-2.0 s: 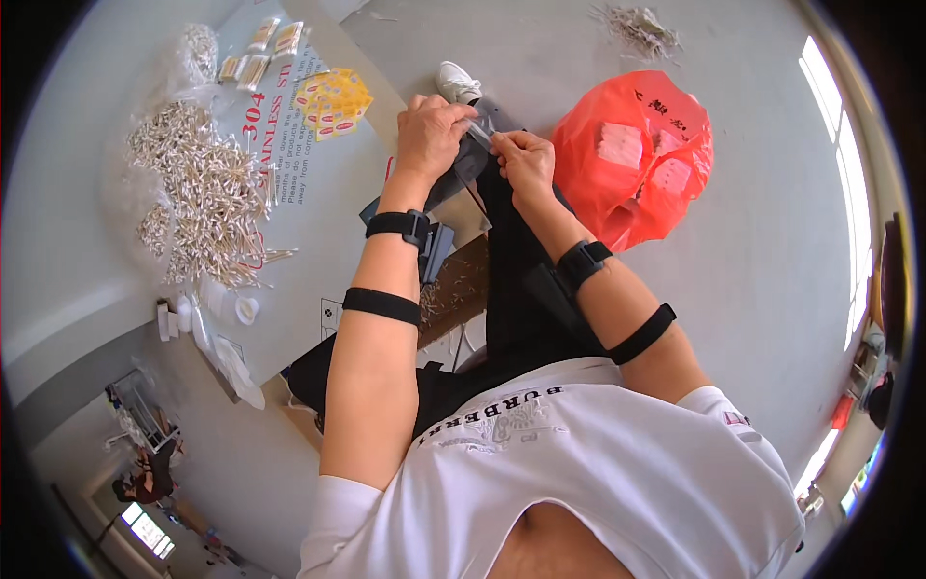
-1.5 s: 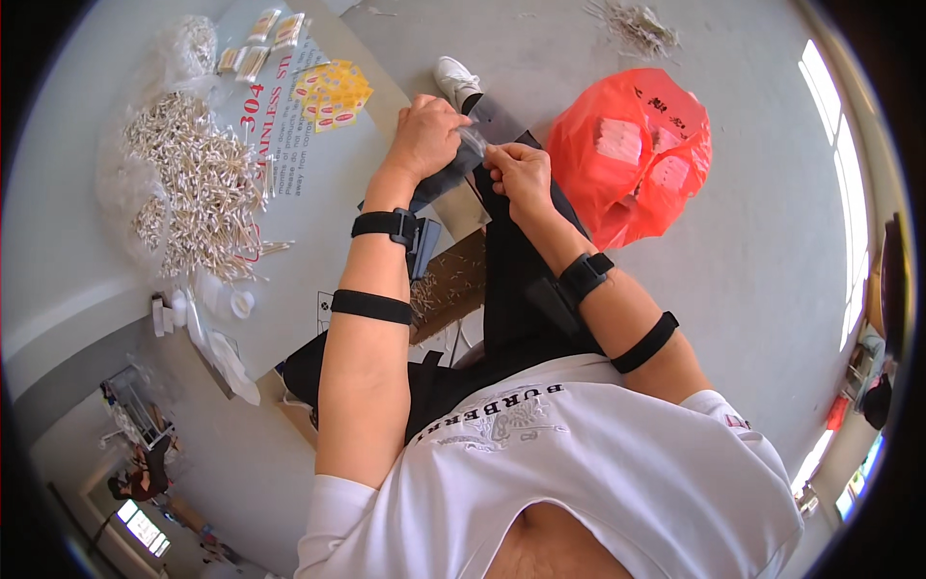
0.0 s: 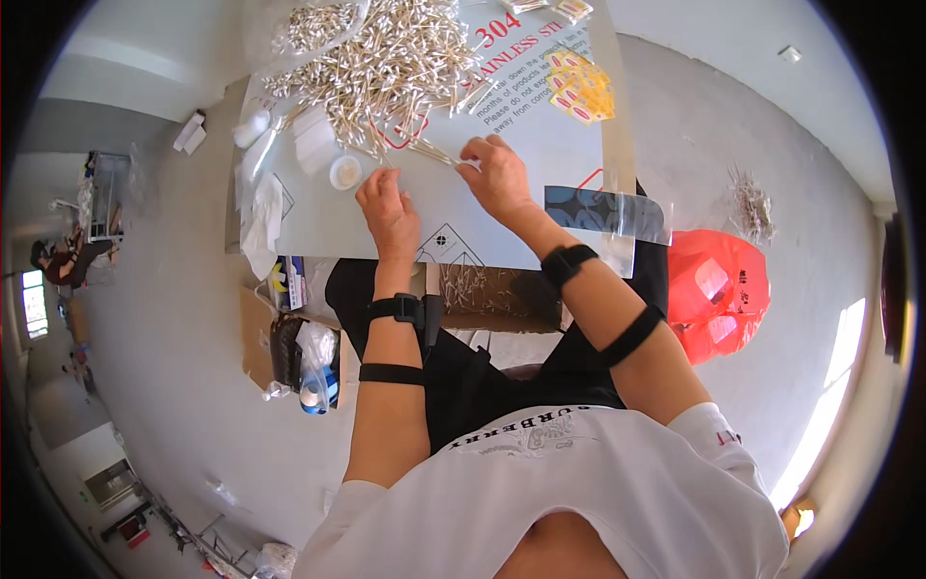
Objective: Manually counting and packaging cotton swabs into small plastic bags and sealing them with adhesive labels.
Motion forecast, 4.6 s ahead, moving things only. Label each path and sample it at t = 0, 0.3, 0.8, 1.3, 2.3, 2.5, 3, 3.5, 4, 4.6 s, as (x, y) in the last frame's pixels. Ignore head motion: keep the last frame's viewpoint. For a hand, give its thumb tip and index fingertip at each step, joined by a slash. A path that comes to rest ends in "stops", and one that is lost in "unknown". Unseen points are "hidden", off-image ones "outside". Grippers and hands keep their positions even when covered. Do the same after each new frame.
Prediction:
small bunch of cotton swabs: (441, 155) (430, 148) (485, 186) (487, 195) (489, 190) (488, 191) (490, 184) (516, 213) stops
left hand: (400, 194)/(396, 170) (399, 152)/(410, 130) (472, 169)/(474, 171) (430, 151)/(421, 143) (438, 162)/(432, 157) (429, 164)/(421, 158) (472, 172)/(471, 165) (510, 209)/(508, 198) (440, 148)/(430, 127) (448, 136)/(440, 121)
right hand: (460, 170)/(465, 163) (446, 164)/(447, 156) (503, 196)/(505, 193) (509, 205)/(512, 200) (513, 202)/(517, 173) (526, 199)/(523, 172) (503, 206)/(508, 167) (526, 225)/(528, 201) (487, 102)/(467, 86) (509, 167)/(516, 160)

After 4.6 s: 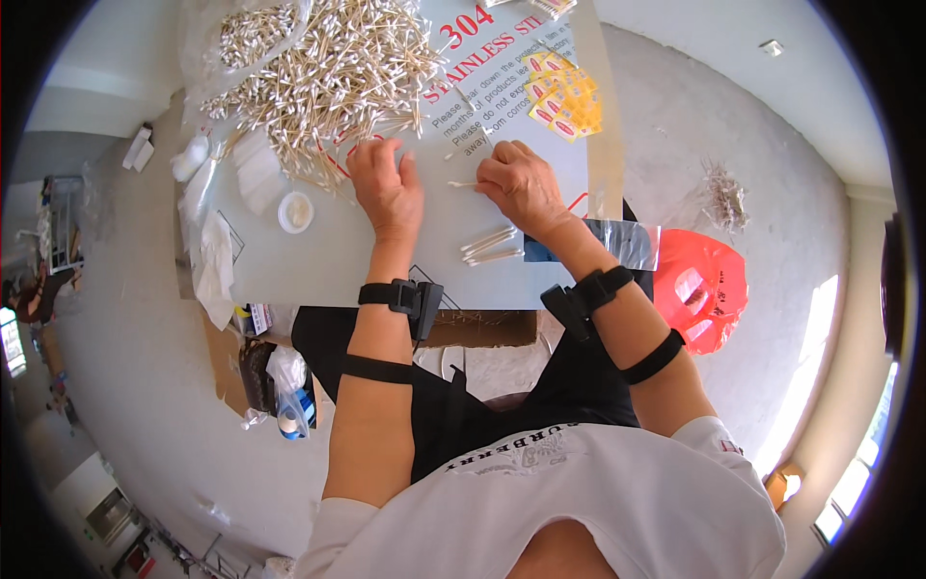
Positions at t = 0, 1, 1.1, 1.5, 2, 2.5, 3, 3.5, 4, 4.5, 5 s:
left hand: (410, 155)/(401, 139) (458, 266)/(456, 263) (441, 213)/(441, 202) (465, 177)/(463, 164) (403, 140)/(392, 146) (454, 179)/(453, 161) (473, 208)/(479, 193) (418, 121)/(403, 110) (439, 161)/(435, 159) (450, 181)/(449, 172) (455, 191)/(457, 185)
right hand: (482, 188)/(490, 181) (495, 160)/(503, 155) (494, 161)/(504, 156) (495, 193)/(495, 165) (491, 203)/(494, 184) (496, 201)/(489, 150) (501, 214)/(510, 193) (511, 186)/(518, 185) (511, 181)/(517, 181) (469, 117)/(482, 109) (493, 175)/(492, 169)

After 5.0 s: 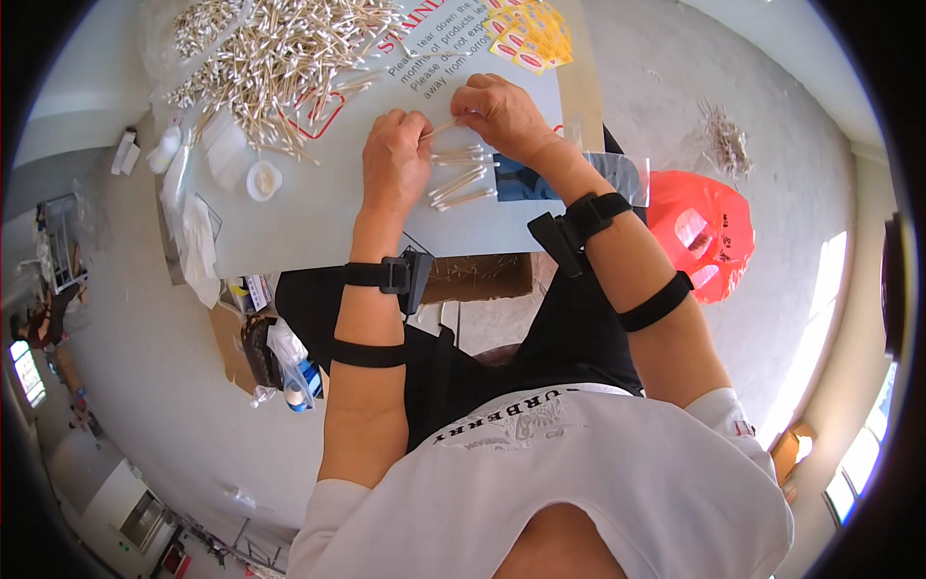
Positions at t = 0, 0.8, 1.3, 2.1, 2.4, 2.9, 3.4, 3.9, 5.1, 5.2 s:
dark blue patterned plastic strip: (528, 178) (528, 178) (528, 178) (528, 178) (528, 178) (528, 178) (528, 178) (528, 178) (601, 187) (600, 187)
small bunch of cotton swabs: (462, 178) (476, 177) (487, 159) (498, 161) (492, 160) (502, 177) (503, 184) (511, 187) stops
left hand: (425, 139)/(424, 132) (487, 194)/(454, 141) (442, 128)/(419, 96) (490, 178)/(474, 126) (447, 126)/(425, 95) (450, 131)/(445, 103) (441, 154)/(429, 117) (498, 203)/(464, 150) (509, 203)/(482, 148) unknown
right hand: (462, 118)/(460, 112) (466, 130)/(466, 132) (502, 110)/(492, 92) (496, 119)/(490, 121) (499, 112)/(482, 98) (504, 130)/(494, 109) (520, 133)/(510, 115) (525, 135)/(511, 118) (515, 160)/(517, 159) (515, 161)/(517, 160)

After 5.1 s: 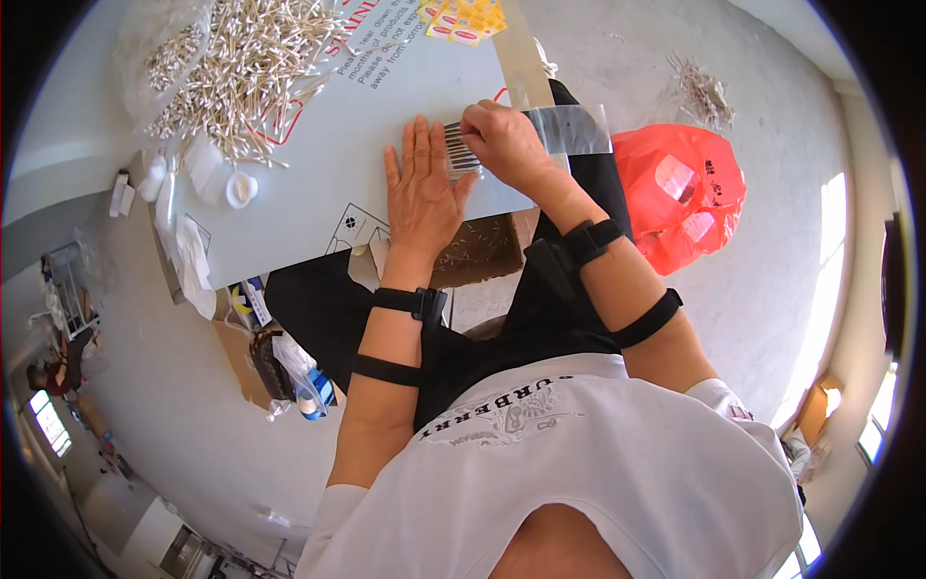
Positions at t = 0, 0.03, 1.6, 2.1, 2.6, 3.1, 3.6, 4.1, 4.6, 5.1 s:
dark blue patterned plastic strip: (541, 130) (540, 130) (522, 124) (524, 132) stops
small clear plastic bag: (576, 129) (575, 130) (581, 119) (587, 117) (585, 113) (584, 112) (585, 110) (586, 109) (584, 108) (573, 112)
small bunch of cotton swabs: (457, 149) (458, 149) (501, 124) (520, 133) (523, 127) (523, 130) (518, 131) (512, 128) (514, 126) (525, 130)
right hand: (471, 132)/(472, 131) (471, 133)/(473, 132) (532, 134)/(543, 135) (540, 131)/(547, 135) (541, 128)/(552, 131) (538, 131)/(547, 132) (537, 131)/(544, 129) (538, 130)/(544, 130) (538, 131)/(543, 131) (548, 121)/(554, 121)

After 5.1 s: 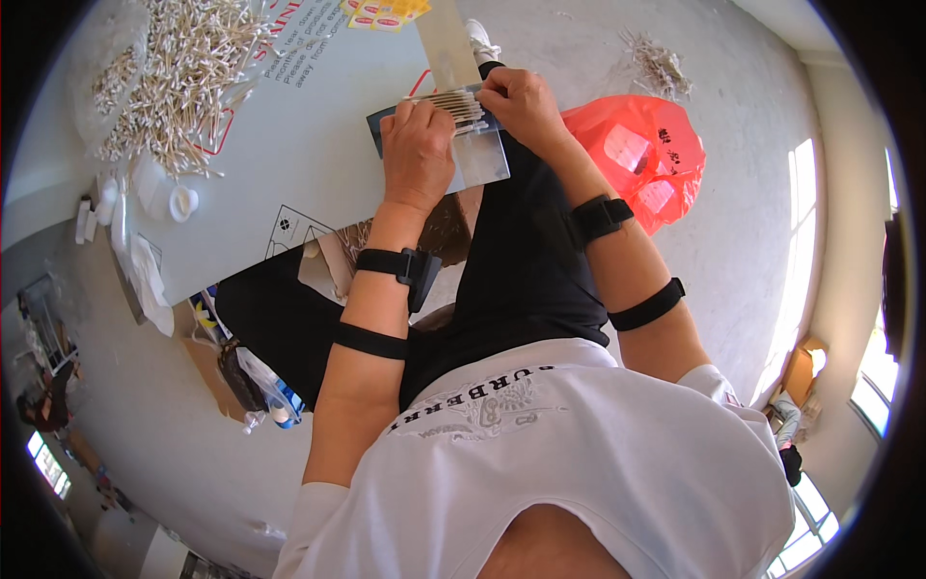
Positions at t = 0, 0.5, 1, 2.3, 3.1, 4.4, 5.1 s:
small clear plastic bag: (506, 87) (510, 86) (499, 99) (499, 99) (495, 101) stops
left hand: (444, 131)/(448, 129) (446, 123)/(448, 116) (431, 103)/(406, 72) (416, 106)/(411, 85) (414, 109)/(415, 107) (436, 94)/(413, 65) (485, 152)/(445, 93)

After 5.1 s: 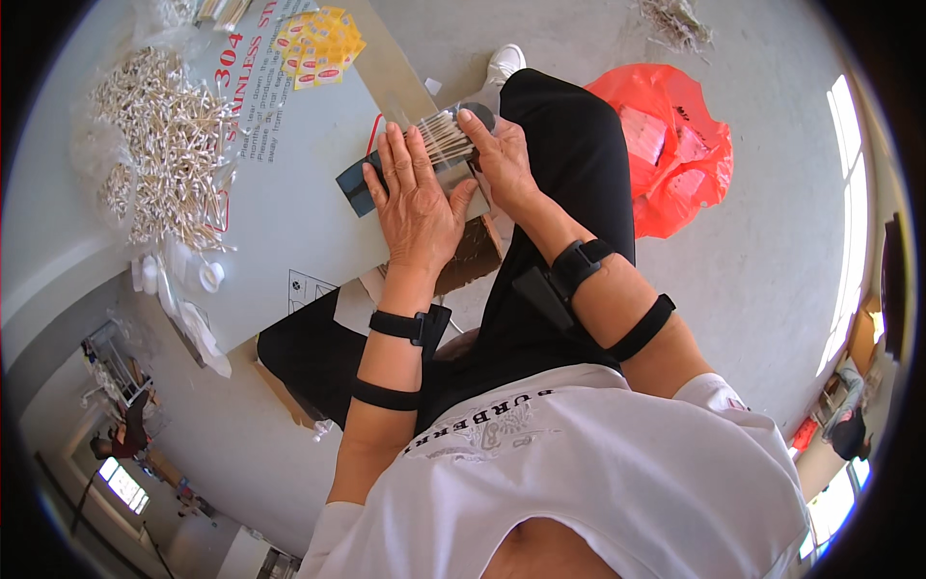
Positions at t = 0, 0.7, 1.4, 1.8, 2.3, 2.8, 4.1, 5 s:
dark blue patterned plastic strip: (430, 151) (426, 155) (429, 154) (430, 151) (433, 150) (431, 154) (407, 163) (431, 156)
small yellow label: hidden hidden hidden hidden hidden hidden (369, 95) (438, 148)
right hand: (459, 115)/(452, 131) (469, 113)/(462, 141) (471, 108)/(460, 140) (466, 110)/(459, 134) (461, 103)/(459, 133) (476, 123)/(482, 148) (468, 118)/(467, 122) (460, 121)/(458, 124)

